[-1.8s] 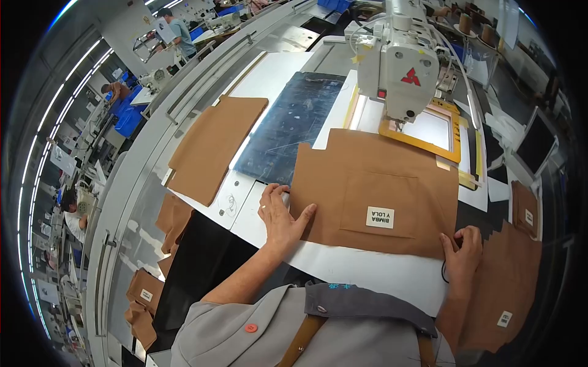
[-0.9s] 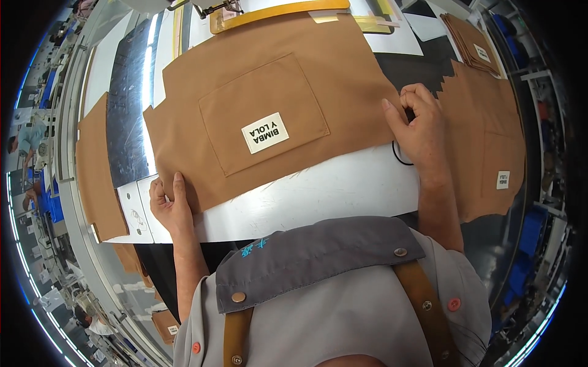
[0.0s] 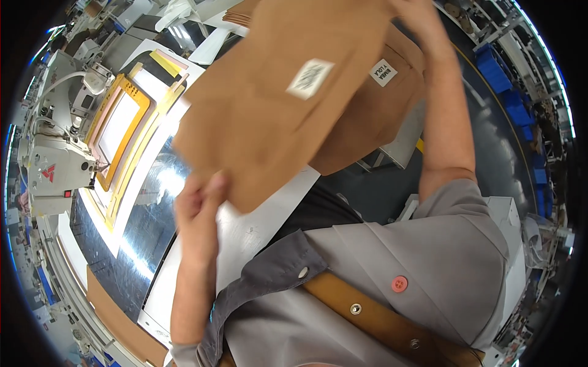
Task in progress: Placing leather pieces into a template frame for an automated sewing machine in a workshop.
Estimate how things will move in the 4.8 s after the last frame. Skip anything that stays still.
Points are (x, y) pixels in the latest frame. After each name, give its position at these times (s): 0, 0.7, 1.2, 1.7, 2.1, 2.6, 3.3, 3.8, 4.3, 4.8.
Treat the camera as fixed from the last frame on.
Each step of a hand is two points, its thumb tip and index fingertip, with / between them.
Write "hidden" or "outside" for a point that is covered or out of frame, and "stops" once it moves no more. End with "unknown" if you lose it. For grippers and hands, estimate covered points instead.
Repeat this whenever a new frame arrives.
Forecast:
brown panel with sewn labeled pocket: (280, 96) (369, 30) stops
thread snips on black cord: (241, 167) (241, 167) (241, 167) (237, 165) (251, 149) (244, 71) (259, 51) (327, 36) (327, 14) outside
left hand: (217, 179)/(224, 174) (261, 214)/(244, 183) (247, 217)/(231, 201) (248, 202)/(235, 194) (247, 198)/(238, 191) (235, 217)/(227, 204) (233, 222)/(225, 207) stops
right hand: outside (282, 82)/(278, 68) (261, 118)/(251, 111) (250, 112)/(241, 111) (263, 132)/(259, 125) (257, 33)/(251, 33) outside outside outside outside

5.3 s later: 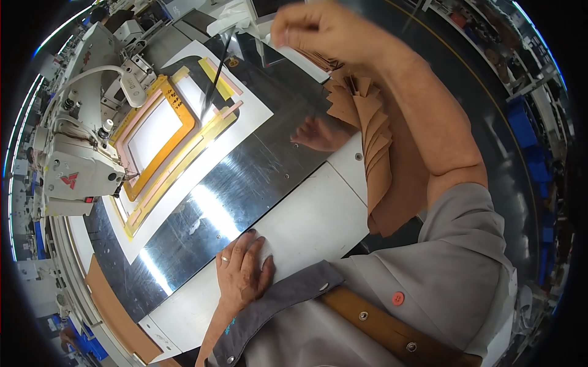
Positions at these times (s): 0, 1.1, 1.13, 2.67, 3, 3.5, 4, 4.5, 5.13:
thread snips on black cord: (219, 73) (333, 46) (334, 47) (384, 57) stops
white backing strip: (272, 55) (272, 55) (272, 55) (272, 55) (223, 74) (222, 74) (174, 252) (167, 250) (136, 200)
left hand: (266, 259)/(260, 240) (271, 258)/(264, 238) (271, 258)/(264, 238) (276, 254)/(267, 235) (276, 254)/(267, 235) (276, 253)/(269, 234) (203, 234)/(177, 211) (166, 226)/(161, 210) (151, 187)/(147, 188)
right hand: (283, 38)/(281, 36) (339, 43)/(331, 37) (340, 42)/(330, 36) (260, 28)/(252, 27) (265, 52)/(268, 45) (268, 44)/(268, 44) (210, 198)/(209, 192) (189, 211)/(199, 215) (195, 146)/(211, 137)

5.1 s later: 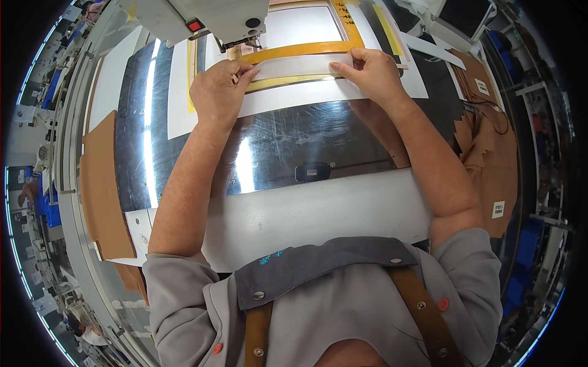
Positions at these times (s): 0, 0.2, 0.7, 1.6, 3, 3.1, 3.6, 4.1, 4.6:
white backing strip: (299, 66) (297, 66) (298, 65) (303, 64) (291, 64) (284, 66) (291, 66) (300, 63) (305, 63)
left hand: (255, 72)/(249, 70) (257, 72)/(247, 72) (297, 118)/(269, 73) (309, 108)/(272, 64) (307, 102)/(271, 65) (301, 100)/(270, 62) (300, 100)/(270, 61) (306, 104)/(270, 64) (302, 100)/(265, 64)
right hand: (333, 67)/(351, 71) (331, 65)/(351, 70) (331, 65)/(346, 67) (340, 61)/(366, 52) (299, 109)/(304, 69) (285, 108)/(293, 65) (296, 92)/(305, 54) (318, 82)/(332, 50) (326, 82)/(338, 58)

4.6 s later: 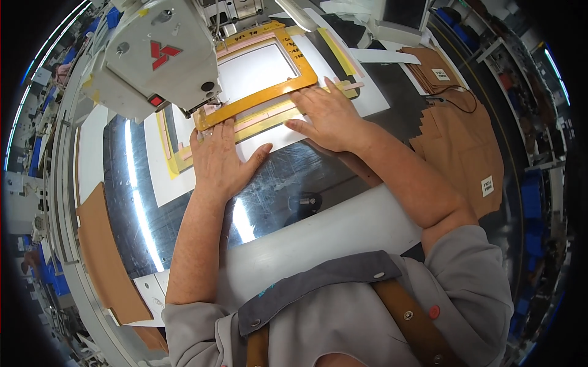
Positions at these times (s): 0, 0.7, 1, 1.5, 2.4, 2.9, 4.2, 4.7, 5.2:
white backing strip: (262, 107) (250, 100) stops
plain brown leather panel: (107, 257) (107, 257) (107, 257) (107, 253) (144, 277) (201, 266) (290, 177) (290, 158) (313, 177)
left hand: (266, 147)/(225, 118) (205, 154)/(176, 147) (126, 254)/(121, 260) (128, 274)/(126, 274) (187, 256)/(165, 241) (281, 290)/(282, 277) (245, 209)/(216, 192) (247, 196)/(216, 177) (235, 202)/(207, 195)
right hand: (284, 122)/(291, 93) (311, 89)/(329, 60) (320, 82)/(334, 57) (316, 85)/(330, 61) (301, 116)/(303, 108) (192, 219)/(175, 192) (347, 114)/(348, 92) (355, 113)/(358, 90) (359, 102)/(358, 80)

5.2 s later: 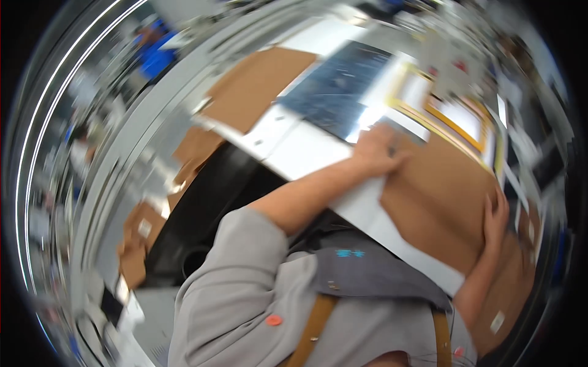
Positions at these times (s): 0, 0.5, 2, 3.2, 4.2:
plain brown leather panel: (439, 200) (443, 207) (438, 188) (452, 128) (458, 124)
left hand: (405, 156)/(394, 137) (414, 150)/(405, 142) (413, 134)/(408, 126) (404, 86)/(405, 80) (409, 133)/(405, 103)
right hand: (488, 197)/(497, 187) (493, 205)/(501, 204) (484, 164)/(487, 171) (493, 118)/(497, 121) (491, 178)/(497, 164)

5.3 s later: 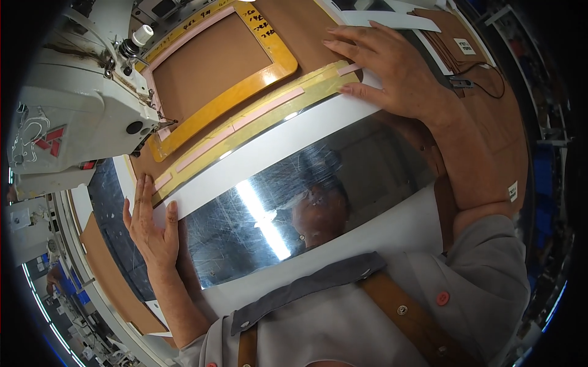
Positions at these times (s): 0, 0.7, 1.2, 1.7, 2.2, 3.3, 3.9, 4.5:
plain brown leather panel: (216, 73) (212, 70) (202, 73) (203, 85) (199, 90) (197, 87) (212, 70) (213, 69)
left hand: (173, 200)/(147, 176) (167, 201)/(150, 179) (164, 202)/(144, 178) (169, 200)/(151, 179) (161, 195)/(142, 182) (162, 202)/(154, 186) (151, 202)/(147, 191) (152, 190)/(149, 182)
right hand: (346, 81)/(338, 50) (348, 95)/(338, 54) (341, 93)/(330, 50) (364, 87)/(344, 52) (369, 80)/(348, 56) (367, 84)/(348, 60) (356, 85)/(345, 63) (444, 41)/(451, 40)

